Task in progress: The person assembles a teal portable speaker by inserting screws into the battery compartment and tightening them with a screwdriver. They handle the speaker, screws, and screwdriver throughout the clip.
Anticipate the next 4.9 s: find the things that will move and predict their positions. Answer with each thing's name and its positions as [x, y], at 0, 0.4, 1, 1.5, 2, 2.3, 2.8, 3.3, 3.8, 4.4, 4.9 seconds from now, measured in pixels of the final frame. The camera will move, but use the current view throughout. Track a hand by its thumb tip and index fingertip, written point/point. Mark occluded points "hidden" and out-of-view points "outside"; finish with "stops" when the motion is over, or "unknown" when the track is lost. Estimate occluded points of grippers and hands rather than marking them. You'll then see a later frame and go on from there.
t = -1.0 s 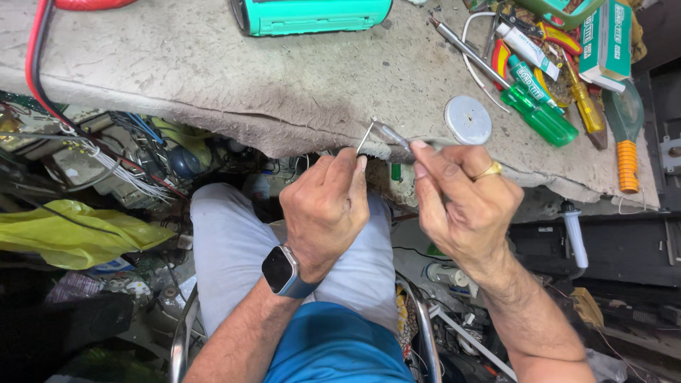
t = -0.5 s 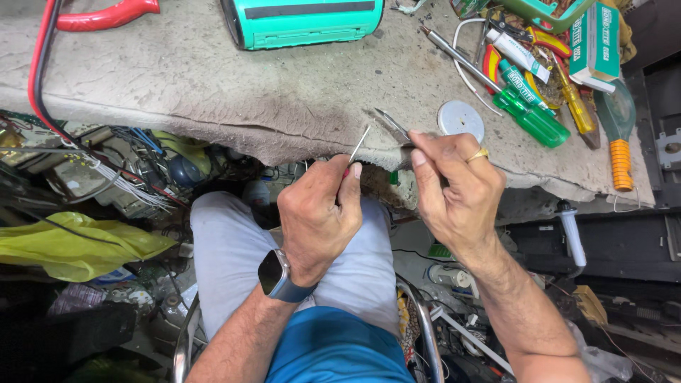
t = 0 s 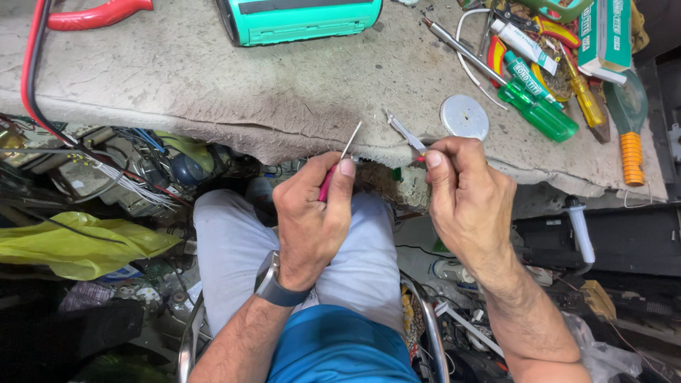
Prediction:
red-handled metal blade tool: [420, 150] [460, 186] [383, 172] [414, 149] [383, 161] [381, 154] [387, 149] [396, 146] [382, 165] stops
left hand: [347, 162]/[343, 158] [342, 164]/[340, 161] [333, 163]/[358, 164] [329, 160]/[356, 171] [341, 168]/[349, 176] [338, 166]/[346, 174] [341, 162]/[349, 169] [341, 164]/[344, 168] [344, 163]/[337, 161] stops
right hand: [430, 153]/[438, 149] [464, 187]/[473, 183] [390, 191]/[384, 169] [419, 162]/[420, 143] [393, 180]/[391, 160] [390, 173]/[387, 151] [394, 168]/[393, 147] [404, 160]/[407, 142] [389, 181]/[388, 161] stops

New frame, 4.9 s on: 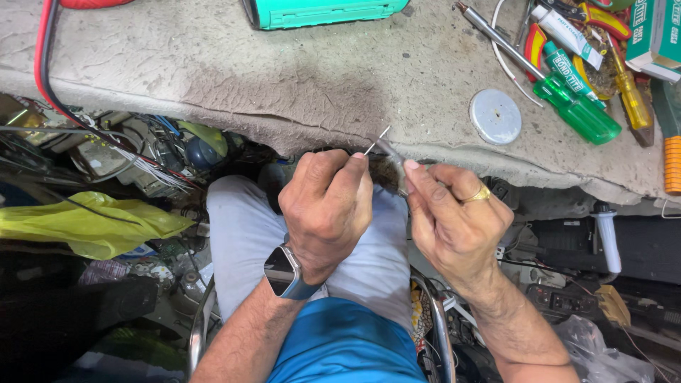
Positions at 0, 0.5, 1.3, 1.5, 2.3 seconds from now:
small pink-handled screwdriver: [365, 154] [369, 158] [360, 163] [354, 169] [353, 167]
red-handled metal blade tool: [404, 163] [417, 146] [408, 168] [414, 149] [411, 161]
left hand: [362, 163]/[361, 156] [365, 176]/[365, 162] [361, 172]/[355, 170] [361, 173]/[351, 168] [357, 167]/[350, 166]
right hand: [411, 183]/[412, 164] [422, 170]/[422, 149] [405, 187]/[402, 165] [419, 169]/[422, 148] [412, 180]/[416, 163]

